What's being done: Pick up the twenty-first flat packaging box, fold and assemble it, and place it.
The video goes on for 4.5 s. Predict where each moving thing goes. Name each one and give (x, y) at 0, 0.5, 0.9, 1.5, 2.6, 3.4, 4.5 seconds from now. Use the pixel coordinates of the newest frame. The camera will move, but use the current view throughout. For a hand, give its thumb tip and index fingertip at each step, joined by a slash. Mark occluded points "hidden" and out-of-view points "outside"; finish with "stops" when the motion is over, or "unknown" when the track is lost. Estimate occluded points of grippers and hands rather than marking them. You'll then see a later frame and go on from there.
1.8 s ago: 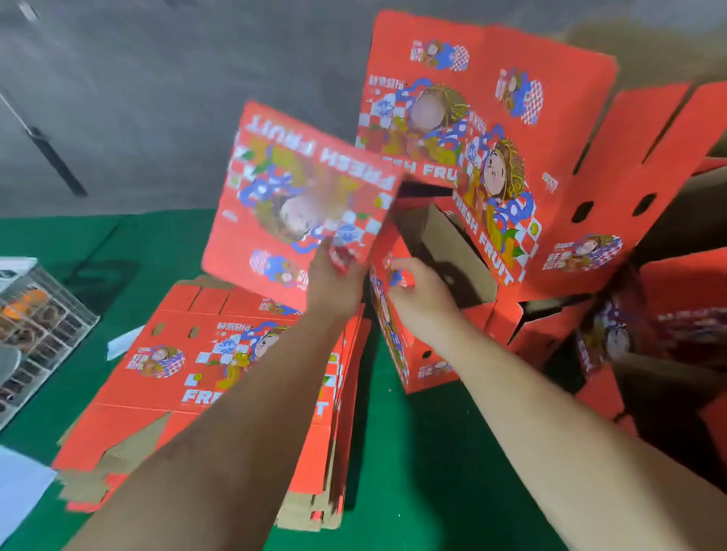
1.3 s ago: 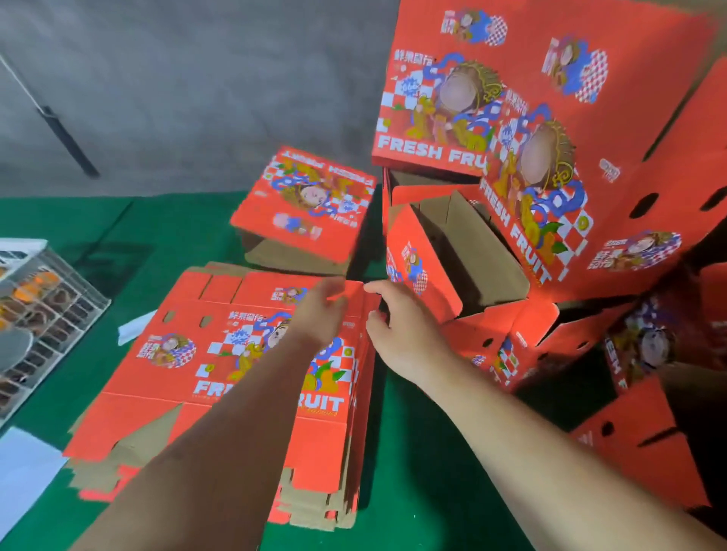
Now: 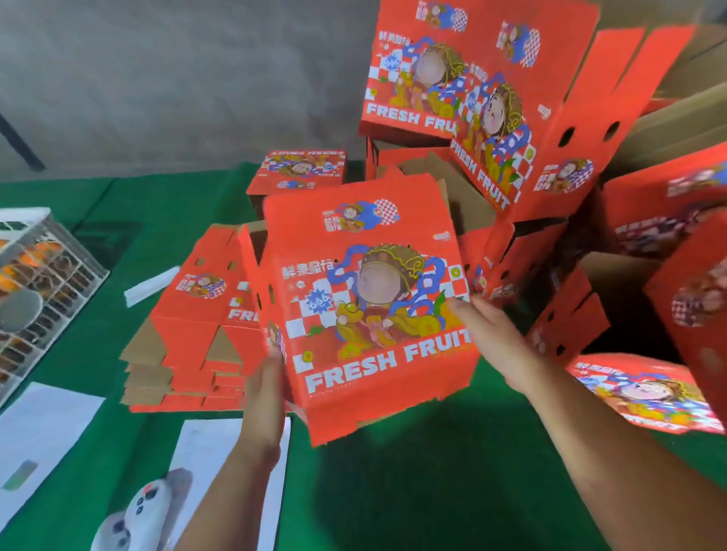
red fruit box: (366, 304) (383, 336) (413, 348) (475, 355) (489, 356) (494, 355) (496, 366)
left hand: (279, 348)/(309, 363) (292, 342)/(322, 348) (344, 347)/(308, 327) (388, 306)/(394, 308) (363, 301)/(327, 274) (399, 344)/(392, 330) (404, 371)/(384, 322)
right hand: (448, 302)/(438, 303) (484, 326)/(475, 305) (513, 356)/(493, 291) (573, 201)/(565, 171) (537, 360)/(519, 332) (589, 346)/(569, 325) (567, 373)/(566, 318)

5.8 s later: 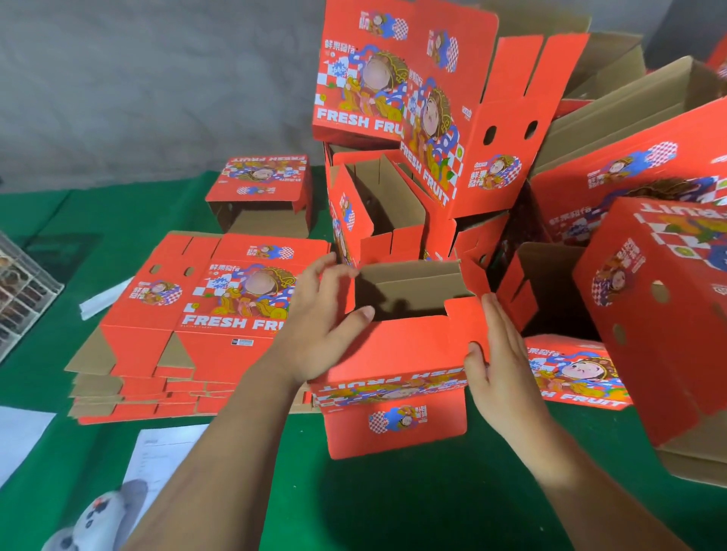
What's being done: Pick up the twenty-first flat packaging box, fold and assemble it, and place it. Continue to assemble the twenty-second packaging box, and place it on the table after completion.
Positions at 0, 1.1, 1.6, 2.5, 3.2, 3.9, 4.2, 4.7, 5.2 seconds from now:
red fruit box: (398, 352) (402, 356) (418, 369) (435, 359) (415, 313) (502, 350) (535, 321) stops
red fruit box: (557, 324) (557, 324) (557, 324) (557, 324) (575, 318) (669, 329) (697, 310) (657, 406) (657, 406)
left hand: (368, 310)/(359, 279) (385, 336)/(331, 281) (333, 314)/(345, 322) (383, 407)/(357, 371) (384, 378)/(368, 343) (443, 423)/(427, 380) (469, 376)/(453, 348) (420, 368)/(417, 352) (318, 360)/(303, 337)
right hand: (473, 346)/(486, 297) (428, 325)/(467, 277) (476, 289)/(491, 295) (537, 380)/(572, 351) (542, 330)/(578, 328) (629, 378)/(701, 363) (626, 341)/(640, 335) (446, 380)/(441, 370) (355, 357)/(352, 345)

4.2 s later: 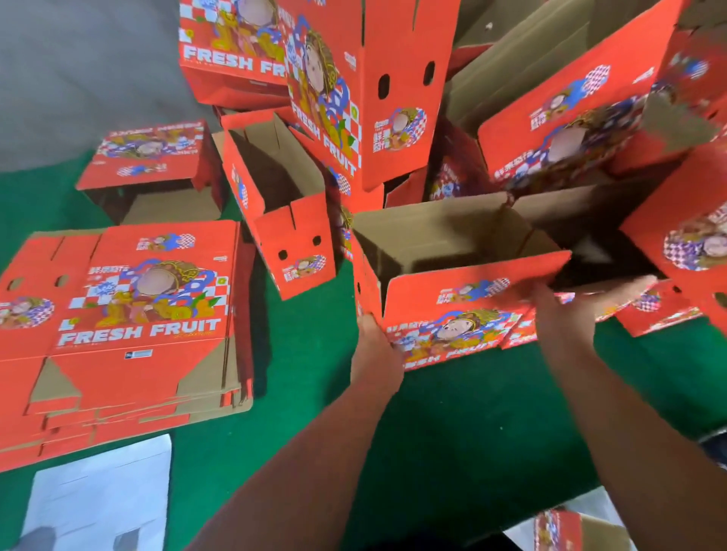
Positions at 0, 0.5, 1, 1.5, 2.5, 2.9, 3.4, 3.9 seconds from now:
red fruit box: (114, 312) (114, 312) (114, 312) (135, 323) (232, 364) (224, 359) (252, 364) (233, 345)
red fruit box: (585, 256) (498, 412) stops
left hand: (393, 346)/(375, 320) (342, 348)/(336, 332) (229, 359)/(210, 336) (157, 388)/(159, 362) (71, 482)/(79, 465) outside/(3, 430) outside/(145, 440) (106, 485)/(121, 472)
right hand: (536, 288)/(550, 279) (368, 356)/(363, 346) (269, 349)/(267, 335) (260, 340)/(265, 342) (330, 334)/(326, 328) (333, 301)/(329, 302) (373, 291)/(360, 266) (353, 294)/(345, 275)

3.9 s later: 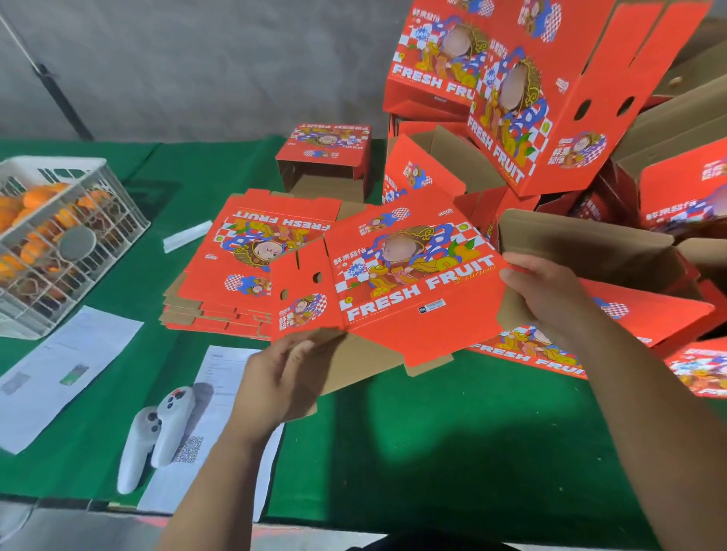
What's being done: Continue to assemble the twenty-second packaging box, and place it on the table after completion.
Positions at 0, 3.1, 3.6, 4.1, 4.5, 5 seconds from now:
red fruit box: (386, 290) (442, 284) (477, 309) (456, 317) (459, 310) (448, 306)
right hand: (504, 271)/(498, 256) (547, 173)/(550, 196) (599, 204)/(598, 206) (564, 261)/(553, 254) (590, 279)/(605, 243) (556, 296)/(553, 279)

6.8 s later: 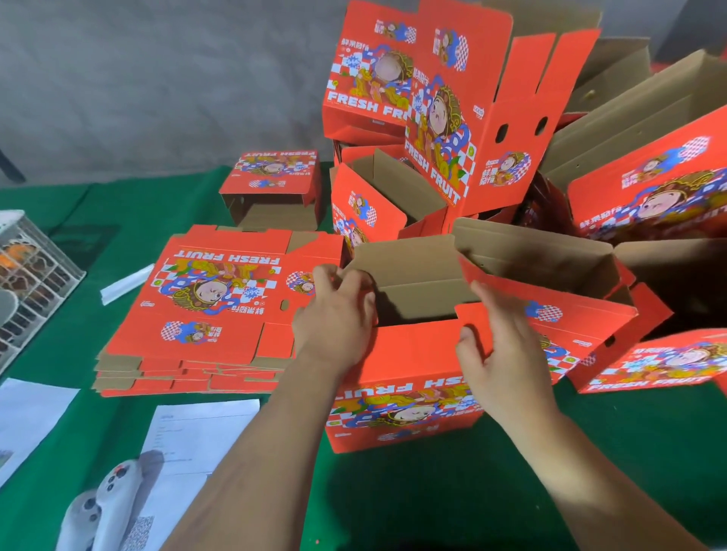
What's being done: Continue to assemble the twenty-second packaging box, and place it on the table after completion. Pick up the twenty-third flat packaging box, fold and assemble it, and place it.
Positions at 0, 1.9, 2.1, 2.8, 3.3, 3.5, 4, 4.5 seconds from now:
red fruit box: (407, 347) (388, 225) (436, 192) (701, 148) (577, 216) stops
red fruit box: (222, 295) (222, 295) (222, 295) (222, 295) (222, 295) (222, 295) (222, 295) (267, 315)
left hand: (369, 292)/(365, 283) (299, 295)/(275, 223) (364, 280)/(304, 192) (539, 232)/(538, 152) (547, 262)/(550, 248) (488, 275)/(496, 263) (320, 340)/(311, 329) (247, 359)/(205, 353)
right hand: (467, 329)/(478, 282) (502, 240)/(507, 222) (539, 245)/(550, 216) (725, 267)/outside (583, 286)/(621, 269) (484, 287)/(490, 262) (355, 342)/(349, 332) (375, 330)/(372, 327)

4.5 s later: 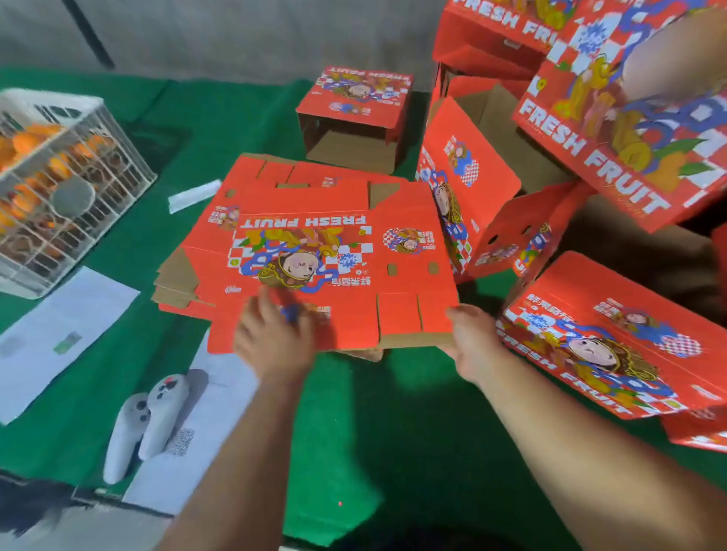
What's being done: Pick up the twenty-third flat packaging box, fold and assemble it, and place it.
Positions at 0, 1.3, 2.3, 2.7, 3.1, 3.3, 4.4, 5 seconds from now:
red fruit box: (329, 267) (401, 289) (370, 303) (360, 323) (413, 366) (443, 384) (468, 413) (509, 438)
left hand: (302, 312)/(261, 294) (368, 381)/(321, 324) (329, 398)/(316, 361) (315, 409)/(299, 376) (321, 390)/(279, 331) (316, 387)/(304, 334) (329, 335)/(360, 316) (361, 374)/(342, 320)
right hand: (445, 311)/(443, 308) (491, 318)/(497, 309) (443, 242)/(485, 181) (426, 259)/(434, 259) (512, 337)/(500, 316) (544, 361)/(538, 365) (631, 373)/(591, 381) (614, 394)/(673, 348)

